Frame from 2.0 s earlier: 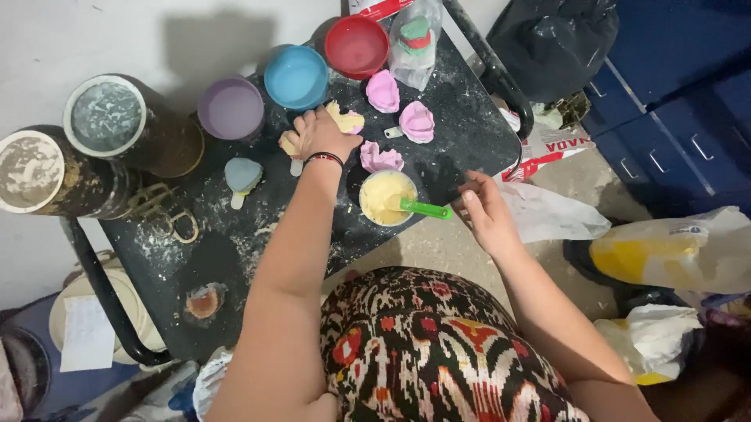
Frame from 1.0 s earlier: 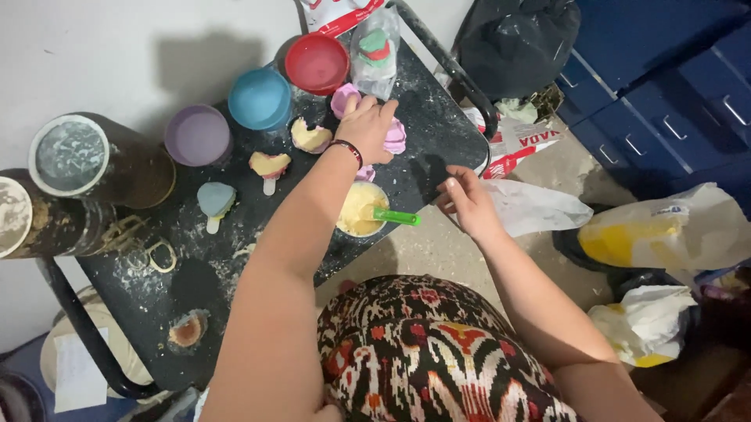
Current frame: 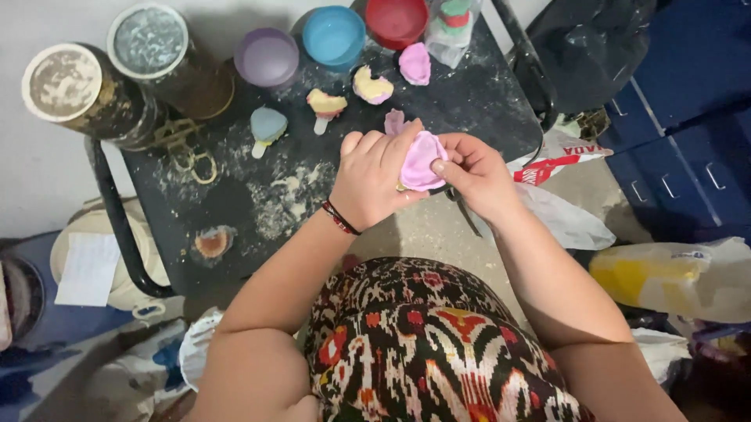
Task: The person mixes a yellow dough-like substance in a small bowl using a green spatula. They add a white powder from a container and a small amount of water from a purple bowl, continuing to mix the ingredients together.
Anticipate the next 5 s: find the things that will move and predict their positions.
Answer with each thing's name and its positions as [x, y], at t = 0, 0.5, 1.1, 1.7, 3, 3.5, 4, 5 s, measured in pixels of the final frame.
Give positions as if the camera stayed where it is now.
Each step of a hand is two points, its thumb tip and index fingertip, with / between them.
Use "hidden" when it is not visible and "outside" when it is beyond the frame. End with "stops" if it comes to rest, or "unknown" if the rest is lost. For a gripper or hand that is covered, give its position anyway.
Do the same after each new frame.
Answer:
pink dental impression mold: [422, 161] [349, 168] [371, 177] [368, 180] [365, 169] [342, 183] [385, 189] [397, 188]
green spatula: [443, 175] [436, 179] [438, 181] [440, 164] [455, 156] [430, 159] [427, 165] [432, 161]
left hand: [436, 189]/[417, 125] [372, 196]/[336, 140] [389, 189]/[365, 162] [391, 203]/[353, 156] [392, 192]/[350, 145] [367, 206]/[325, 159] [401, 209]/[369, 166] [412, 209]/[384, 162]
right hand: [434, 163]/[429, 145] [434, 202]/[437, 171] [440, 184]/[435, 176] [471, 171]/[462, 165] [469, 161]/[472, 148] [430, 164]/[429, 156] [429, 159]/[430, 155] [439, 155]/[438, 155]

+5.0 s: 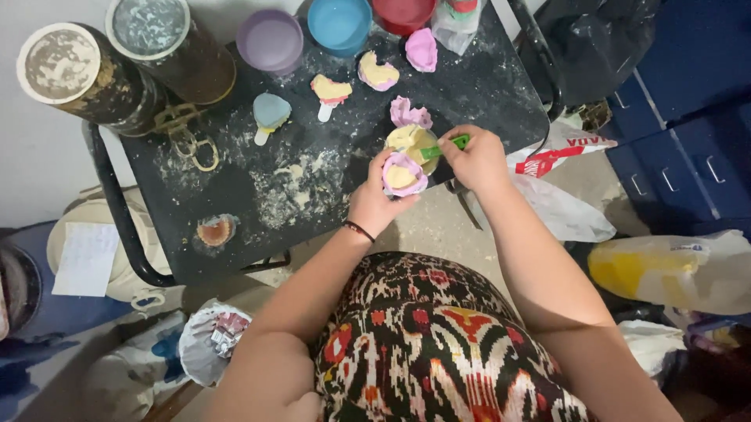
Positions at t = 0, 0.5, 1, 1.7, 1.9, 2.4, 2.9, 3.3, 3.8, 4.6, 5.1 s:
pink dental impression mold: [404, 176] [403, 176] [402, 175] [404, 174] [404, 174] [402, 172] [403, 172] [403, 168] [403, 174] [371, 157] [381, 165]
green spatula: [439, 149] [438, 150] [440, 149] [443, 150] [442, 149] [441, 149] [441, 148] [441, 146] [442, 149] [437, 174] [450, 157]
left hand: [418, 197]/[390, 150] [418, 198]/[388, 151] [420, 199]/[390, 150] [419, 197]/[393, 150] [419, 197]/[393, 150] [418, 196]/[391, 149] [419, 195]/[391, 149] [418, 192]/[390, 144] [417, 197]/[389, 149] [389, 172]/[365, 141] [403, 193]/[367, 141]
right hand: [446, 144]/[445, 144] [445, 144]/[446, 145] [446, 144]/[448, 144] [449, 142]/[450, 144] [449, 143]/[450, 144] [448, 143]/[449, 142] [447, 142]/[449, 142] [449, 139]/[450, 139] [449, 143]/[450, 143] [445, 175]/[442, 167] [477, 163]/[471, 154]

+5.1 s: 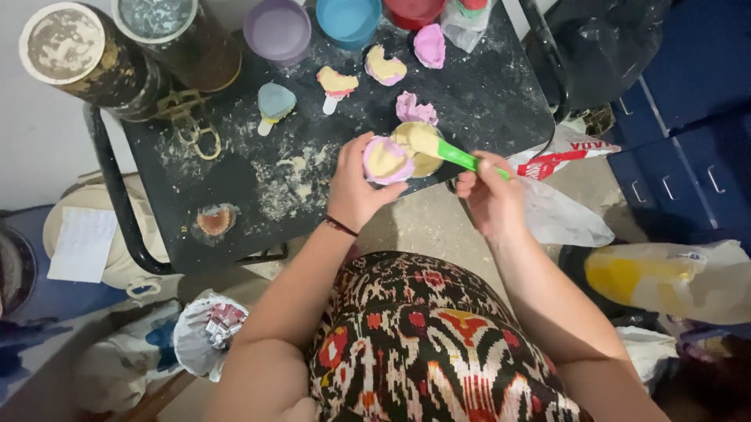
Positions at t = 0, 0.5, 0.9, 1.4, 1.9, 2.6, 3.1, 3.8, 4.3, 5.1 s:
pink dental impression mold: [386, 161] [406, 163] [403, 165] [397, 167] [399, 170] [399, 169] [403, 169] stops
green spatula: [455, 155] [455, 177] [452, 177] [465, 147] [439, 144] [439, 143] [442, 142] stops
left hand: [406, 189]/[372, 136] [419, 193]/[390, 139] [418, 193]/[389, 139] [411, 192]/[380, 143] [413, 193]/[384, 146] [414, 193]/[386, 144] [416, 193]/[389, 142] [416, 190]/[389, 140] [414, 188]/[387, 140] [418, 189]/[393, 141]
right hand: [482, 162]/[476, 153] [462, 196]/[464, 179] [464, 195]/[464, 180] [475, 154]/[481, 143] [441, 143]/[442, 138] [442, 140]/[444, 134] [443, 139]/[445, 135] [445, 137]/[447, 134] stops

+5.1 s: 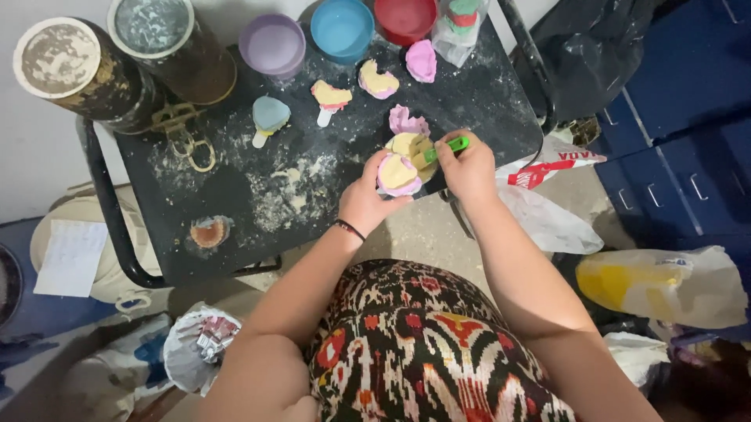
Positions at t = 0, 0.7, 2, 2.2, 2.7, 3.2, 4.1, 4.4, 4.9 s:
pink dental impression mold: [398, 175] [398, 175] [399, 176] [399, 174] [398, 177] [396, 174] [372, 162] [381, 166] [396, 170]
green spatula: [438, 151] [439, 150] [441, 150] [442, 149] [442, 151] [439, 153] [435, 178] [452, 162] [447, 189]
left hand: [412, 199]/[387, 152] [411, 198]/[385, 151] [411, 201]/[387, 152] [410, 199]/[388, 150] [411, 202]/[386, 151] [407, 198]/[383, 149] [389, 177]/[365, 144] [400, 191]/[364, 139] [410, 198]/[382, 145]
right hand: [440, 144]/[442, 143] [442, 144]/[445, 143] [445, 142]/[447, 142] [446, 142]/[447, 142] [445, 143]/[448, 143] [441, 147]/[443, 144] [452, 177]/[446, 175] [478, 168]/[473, 161] [453, 206]/[455, 193]

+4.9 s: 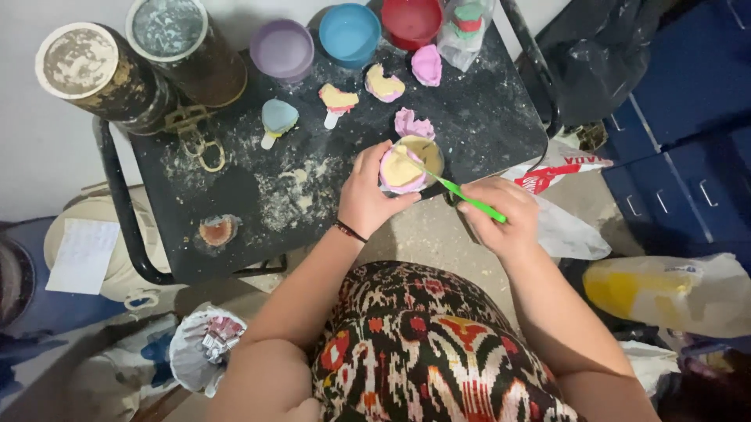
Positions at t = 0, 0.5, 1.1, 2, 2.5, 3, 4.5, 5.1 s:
pink dental impression mold: [402, 170] [400, 171] [378, 164] [390, 167] [405, 175] stops
green spatula: [453, 188] [453, 187] [446, 171] [455, 171] [448, 195] [456, 192] [446, 164] [447, 163]
left hand: [416, 197]/[389, 145] [415, 200]/[386, 147] [401, 184]/[369, 148] [410, 195]/[373, 142] [423, 203]/[393, 151] [418, 201]/[390, 151] stops
right hand: [459, 204]/[461, 192] [460, 203]/[458, 190] [444, 174]/[442, 166] [482, 181]/[478, 170] [449, 208]/[450, 194] [463, 209]/[465, 196] [455, 160]/[455, 160] [455, 161]/[455, 161]

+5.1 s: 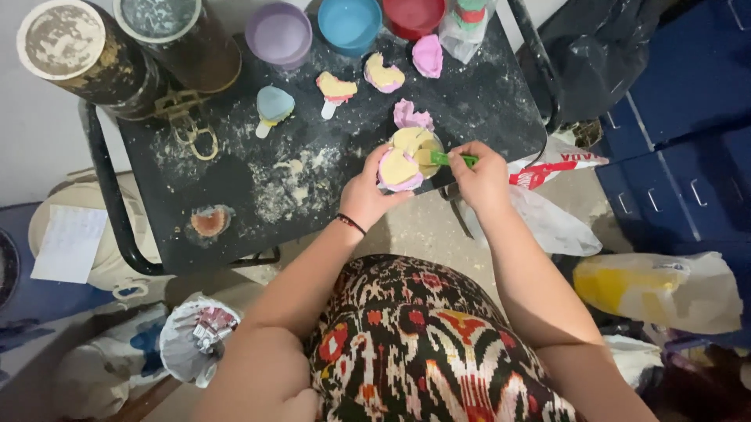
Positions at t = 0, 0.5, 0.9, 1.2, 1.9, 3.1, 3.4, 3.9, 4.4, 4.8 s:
pink dental impression mold: [399, 170] [401, 172] [399, 171] [399, 166] [394, 153] [377, 155] [394, 159] [398, 157] [412, 91] [469, 83]
green spatula: [445, 158] [444, 158] [444, 158] [443, 155] [453, 138] [450, 158] [448, 175] [456, 171] [439, 167] [441, 168]
left hand: [412, 194]/[387, 147] [413, 197]/[388, 149] [411, 197]/[389, 147] [410, 196]/[389, 145] [391, 186]/[399, 124] [398, 185]/[363, 135] [409, 186]/[381, 133] [408, 186]/[382, 133] [420, 127]/[406, 61] [467, 110]/[467, 58]
right hand: [452, 156]/[453, 156] [454, 154]/[454, 154] [453, 154]/[453, 155] [453, 157]/[455, 152] [449, 146]/[449, 131] [474, 166]/[471, 161] [451, 192]/[458, 175] [468, 181]/[471, 169] [437, 174]/[445, 158] [449, 160]/[451, 149]

